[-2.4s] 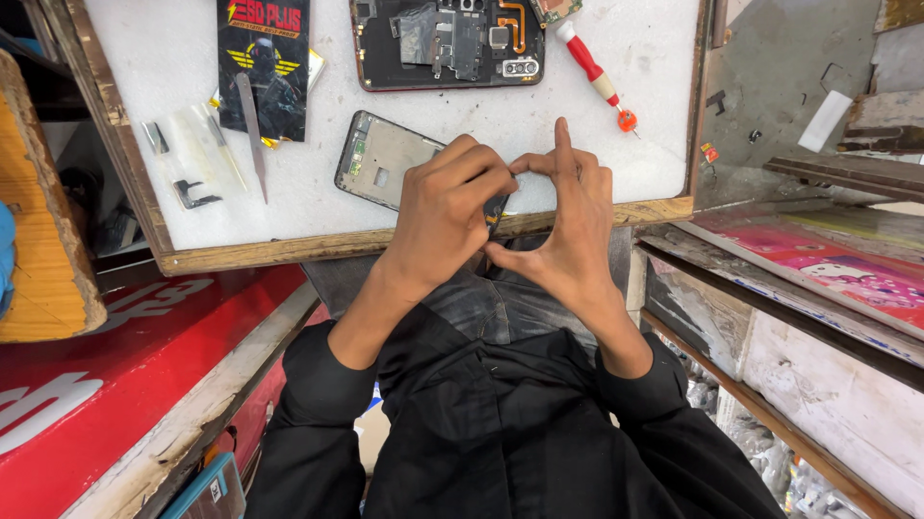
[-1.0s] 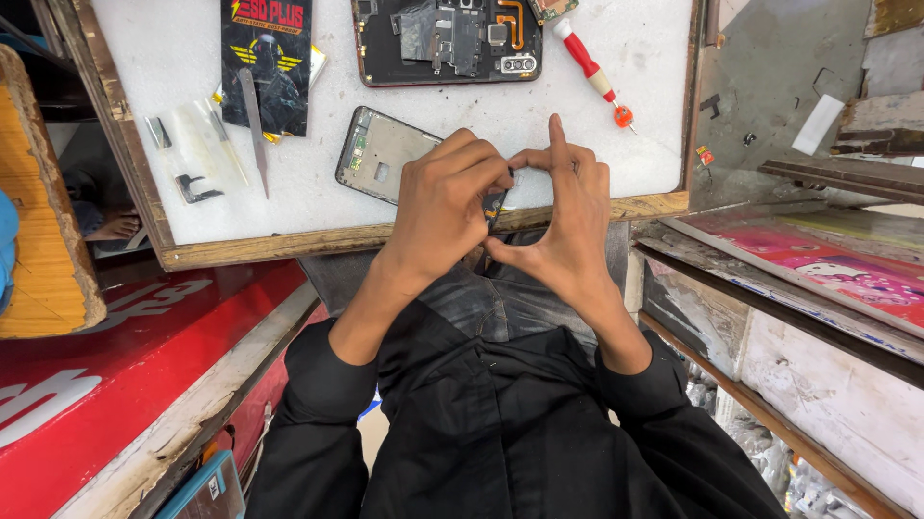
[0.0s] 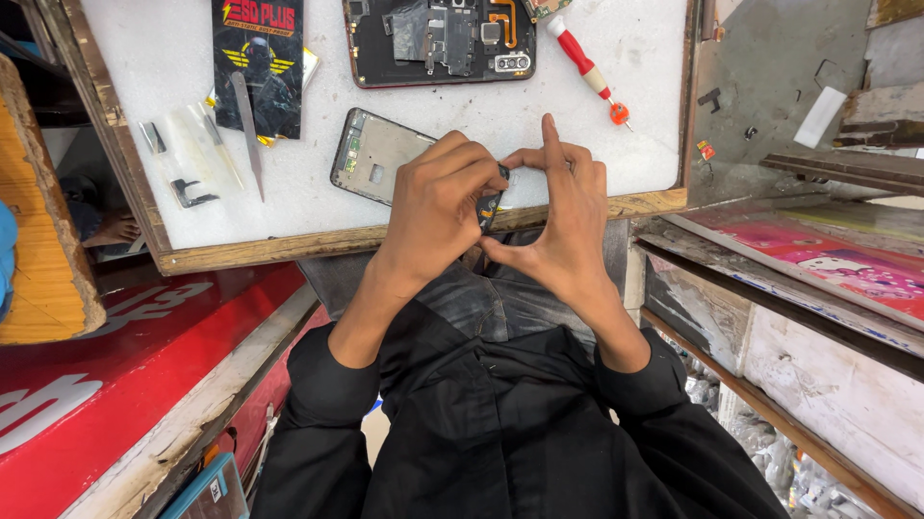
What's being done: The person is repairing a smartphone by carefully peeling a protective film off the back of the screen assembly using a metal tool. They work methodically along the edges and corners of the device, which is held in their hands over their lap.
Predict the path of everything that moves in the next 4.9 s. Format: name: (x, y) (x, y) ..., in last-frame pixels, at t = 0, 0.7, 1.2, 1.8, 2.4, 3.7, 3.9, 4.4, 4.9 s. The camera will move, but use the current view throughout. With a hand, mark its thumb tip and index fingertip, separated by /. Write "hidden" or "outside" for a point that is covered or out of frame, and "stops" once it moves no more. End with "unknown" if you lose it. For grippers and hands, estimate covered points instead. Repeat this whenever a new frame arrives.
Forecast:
right hand: (485, 239)/(550, 116) (487, 241)/(551, 119) (488, 242)/(552, 118) (484, 238)/(552, 117) (489, 241)/(549, 120) (530, 196)/(541, 146) (482, 254)/(539, 126) (487, 241)/(553, 117) (493, 240)/(559, 118)

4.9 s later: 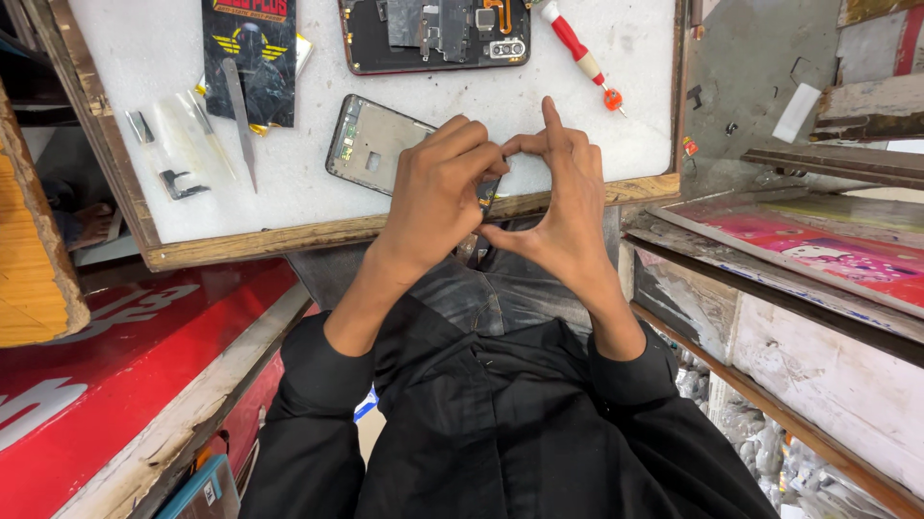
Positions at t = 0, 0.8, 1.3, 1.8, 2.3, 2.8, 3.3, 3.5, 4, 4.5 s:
left hand: (477, 173)/(494, 166) (481, 164)/(497, 155) (479, 164)/(493, 154) (479, 170)/(498, 154) (474, 169)/(494, 142) (486, 154)/(488, 138) (498, 161)/(501, 151) (497, 159)/(497, 149) (494, 153)/(490, 150) (492, 160)/(496, 146)
right hand: (486, 224)/(549, 95) (482, 234)/(552, 98) (488, 226)/(549, 95) (487, 226)/(551, 93) (483, 229)/(555, 93) (479, 233)/(499, 179) (476, 226)/(478, 219) stops

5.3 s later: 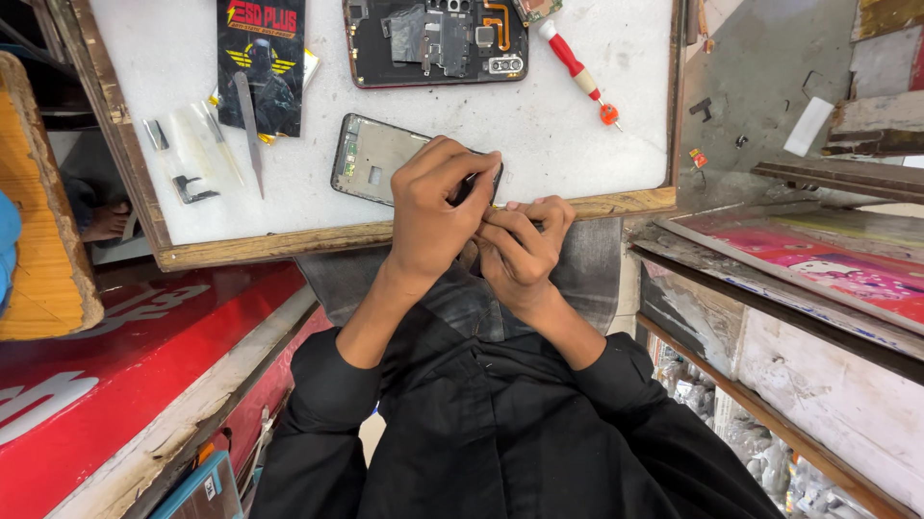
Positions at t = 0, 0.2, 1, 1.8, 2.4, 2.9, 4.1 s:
left hand: (489, 167)/(490, 156) (493, 168)/(495, 158) (492, 167)/(495, 157) (472, 160)/(471, 150) (483, 164)/(483, 156) (458, 158)/(458, 149) (433, 148)/(431, 145)
right hand: (483, 220)/(478, 228) (480, 224)/(479, 228) (477, 226)/(478, 232) (481, 221)/(473, 221) (487, 221)/(480, 226) (472, 223)/(474, 220) (463, 228)/(468, 215)

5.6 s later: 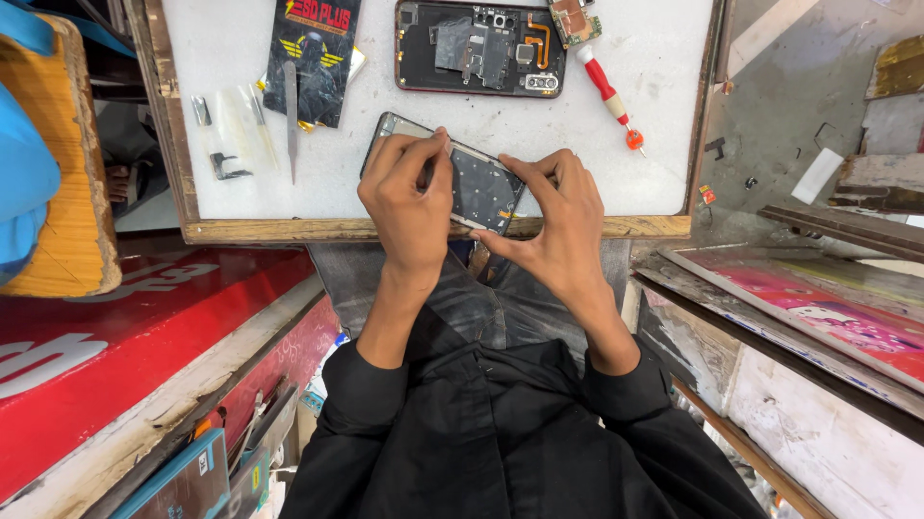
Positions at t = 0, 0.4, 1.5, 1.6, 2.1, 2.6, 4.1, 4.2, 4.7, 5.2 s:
left hand: (446, 145)/(445, 133) (444, 143)/(443, 130) (389, 123)/(384, 104) (387, 125)/(384, 105) (384, 128)/(380, 103) (417, 144)/(422, 128) (449, 149)/(451, 137) stops

